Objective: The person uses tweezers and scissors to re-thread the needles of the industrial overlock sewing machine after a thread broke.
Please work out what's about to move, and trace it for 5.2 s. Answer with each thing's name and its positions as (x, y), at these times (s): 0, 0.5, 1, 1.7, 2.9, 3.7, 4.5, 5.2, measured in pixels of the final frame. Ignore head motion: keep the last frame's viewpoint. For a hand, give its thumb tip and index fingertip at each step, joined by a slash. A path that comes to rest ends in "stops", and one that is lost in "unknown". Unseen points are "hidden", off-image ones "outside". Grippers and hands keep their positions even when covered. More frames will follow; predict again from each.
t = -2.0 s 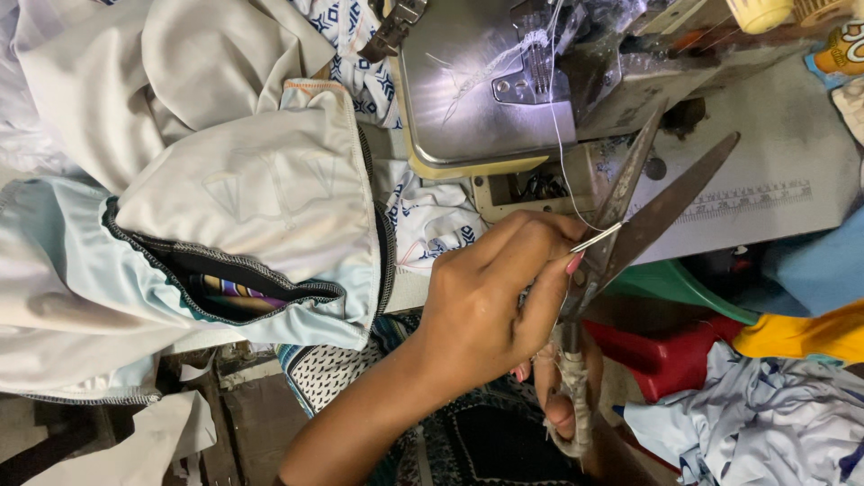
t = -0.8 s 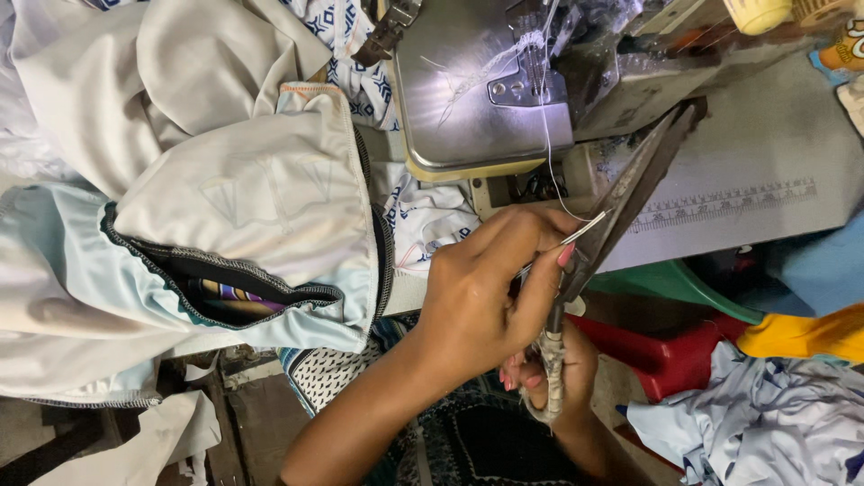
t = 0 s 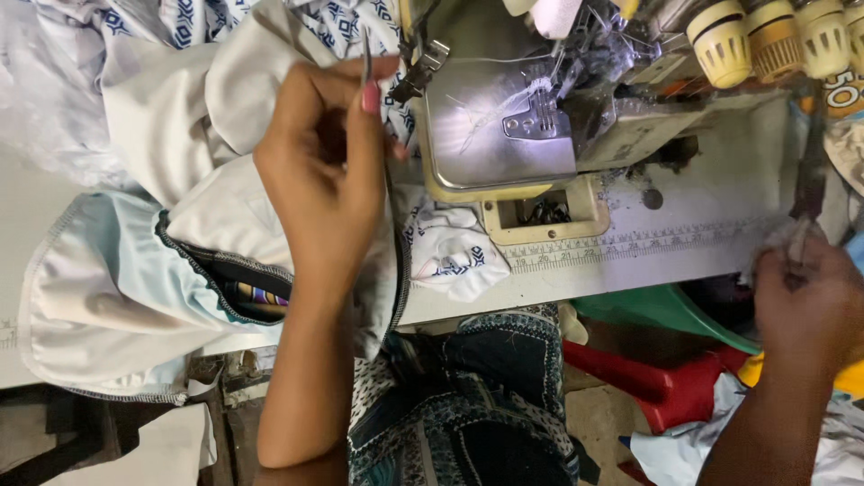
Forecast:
large metal scissors with cloth-wrapped handles: (807, 203) (779, 182) (782, 162) stops
metal tweezers: (370, 94) (419, 171) (437, 148) (458, 148) (547, 133) (558, 143) (558, 146) (564, 148)
white sewing thread: (479, 59) (522, 92) (529, 71) (542, 64) (551, 109) (552, 122) stops
left hand: (361, 85)/(371, 125) (448, 139)/(479, 140) (479, 110)/(499, 121) (485, 85)/(513, 120) (542, 126)/(537, 136) (556, 150)/(555, 140) (554, 149)/(546, 154) (544, 178)/(563, 141)
right hand: (774, 251)/(794, 238) (761, 213)/(780, 197) (774, 193)/(794, 188) (681, 205)/(701, 188) (688, 221)/(686, 221) (615, 133)/(605, 145) (630, 138)/(604, 120) (579, 139)/(582, 166)

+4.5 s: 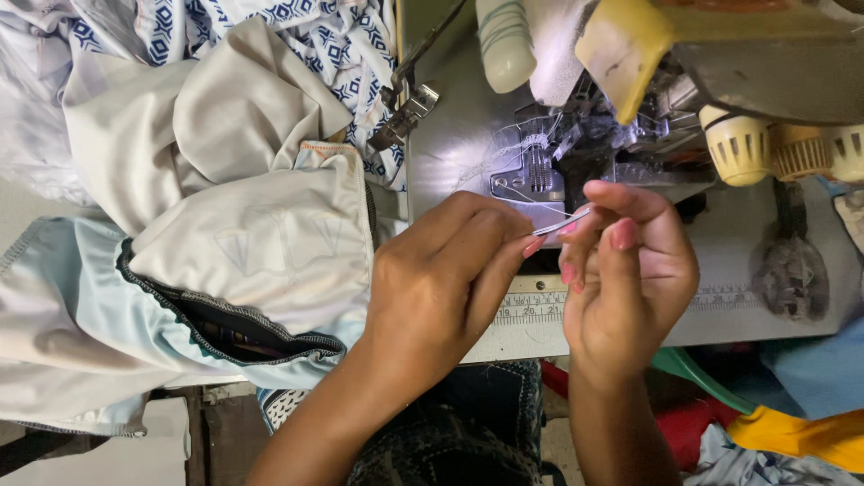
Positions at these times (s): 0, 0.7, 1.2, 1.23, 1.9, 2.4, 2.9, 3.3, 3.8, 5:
metal tweezers: (536, 234) (547, 226) (539, 216) (540, 216) (550, 249) (552, 245) (544, 242) (521, 258) (543, 245) (426, 188)
left hand: (529, 239)/(523, 239) (520, 263)/(544, 224) (528, 236)/(531, 227) (525, 239)/(530, 228) (524, 262)/(535, 255) (527, 265)/(537, 253) (521, 253)/(535, 249) (535, 284)/(532, 248) (539, 259)/(546, 244) (469, 154)/(477, 179)
right hand: (620, 227)/(597, 192) (566, 216)/(567, 243) (550, 206)/(546, 225) (551, 207)/(546, 227) (570, 225)/(569, 241) (586, 216)/(581, 230) (567, 245)/(556, 231) (556, 237)/(556, 248) (567, 245)/(564, 230) (622, 304)/(650, 269)

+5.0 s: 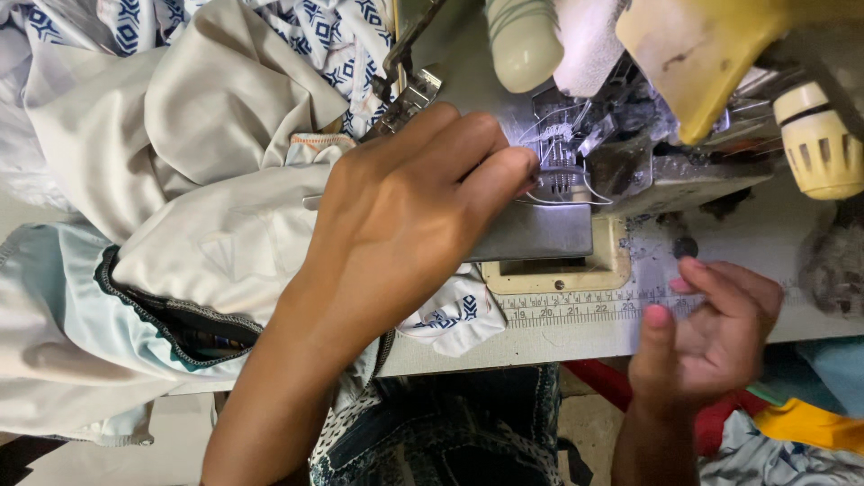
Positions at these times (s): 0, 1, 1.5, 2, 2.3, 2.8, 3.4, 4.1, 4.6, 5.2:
metal tweezers: (432, 189) hidden hidden hidden hidden hidden (501, 168) stops
white sewing thread: (574, 201) (546, 189) (546, 187) (554, 190) (555, 192) (560, 195) (566, 197) stops
left hand: (482, 147)/(492, 178) (491, 131)/(472, 149) (507, 138)/(457, 139) (512, 121)/(463, 128) (519, 120)/(464, 130) (515, 126)/(458, 127) (512, 124)/(454, 129) (517, 123)/(458, 128) (511, 124)/(452, 127) (521, 123)/(454, 131)
right hand: (657, 309)/(690, 267) (544, 257)/(583, 205) (538, 259)/(574, 210) (532, 259)/(566, 210) (533, 263)/(566, 214) (606, 299)/(650, 249) (729, 288)/(759, 266) stops

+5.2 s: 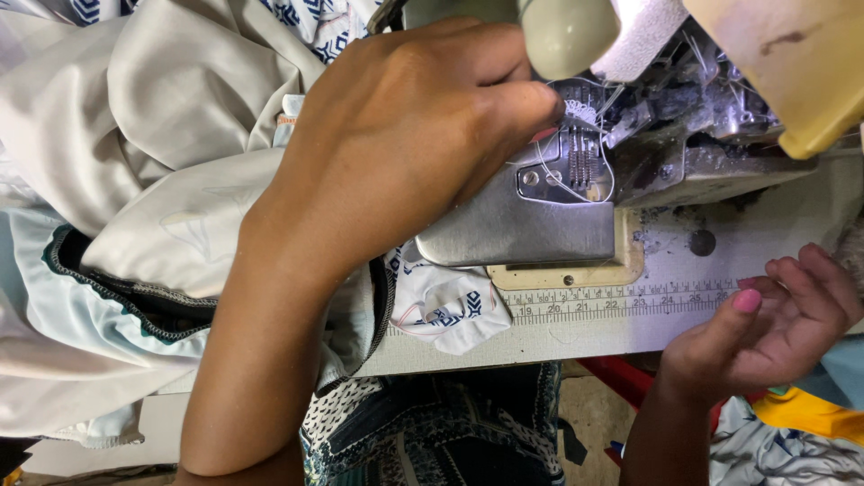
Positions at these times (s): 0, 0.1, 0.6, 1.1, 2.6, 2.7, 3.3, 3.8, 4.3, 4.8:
left hand: (538, 110)/(461, 119) (537, 111)/(463, 112) (538, 107)/(466, 118) (544, 99)/(471, 121) (529, 105)/(456, 132) (521, 105)/(457, 129) (521, 120)/(450, 122) (522, 119)/(448, 125) (520, 118)/(458, 131) (515, 121)/(458, 129)

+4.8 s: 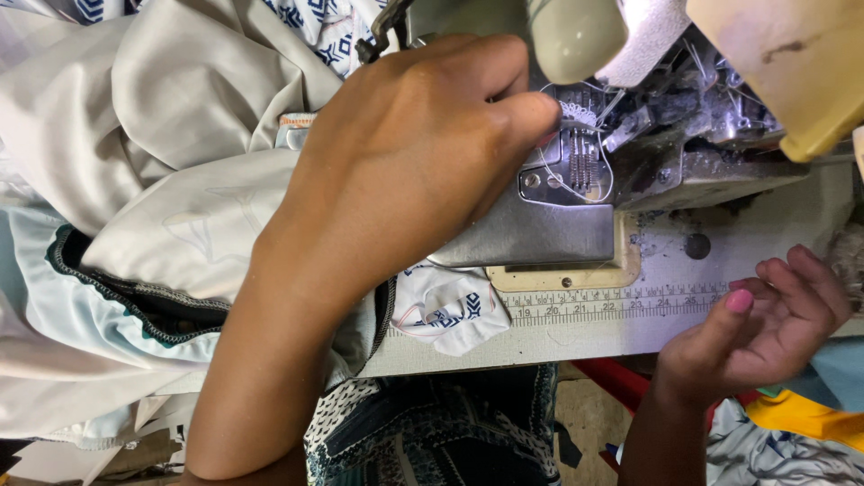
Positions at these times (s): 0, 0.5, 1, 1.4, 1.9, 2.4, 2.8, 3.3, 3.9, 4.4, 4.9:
metal tweezers: hidden hidden (429, 137) (429, 136) (428, 138) (429, 140) (429, 140) (408, 133) (411, 148) (421, 123) (423, 120)
left hand: (520, 124)/(464, 131) (515, 129)/(463, 133) (523, 122)/(460, 133) (517, 125)/(460, 134) (519, 122)/(462, 136) (514, 127)/(462, 136) (521, 134)/(458, 138) (489, 103)/(527, 56) (480, 80)/(487, 144) (484, 88)/(486, 177) (490, 86)/(493, 168)

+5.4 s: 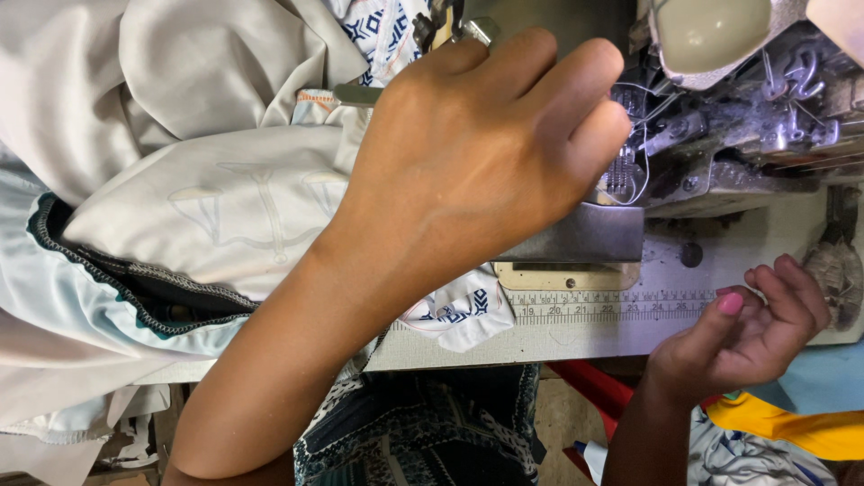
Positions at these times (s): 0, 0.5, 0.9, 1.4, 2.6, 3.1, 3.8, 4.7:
metal tweezers: (473, 108) (459, 102) (464, 139) (489, 135) (498, 133) stops
white sewing thread: (641, 192) (621, 204) (652, 207) (656, 200) (657, 191) stops
left hand: (544, 77)/(542, 168) (548, 40)/(539, 116) (550, 105)/(576, 124) (616, 103)/(572, 159) (624, 104)/(575, 164) (618, 105)/(573, 169) (633, 99)/(575, 167) (631, 91)/(571, 168)
right hand: (739, 299)/(755, 278) (737, 297)/(755, 275) (712, 295)/(730, 273) (712, 299)/(729, 279) stops

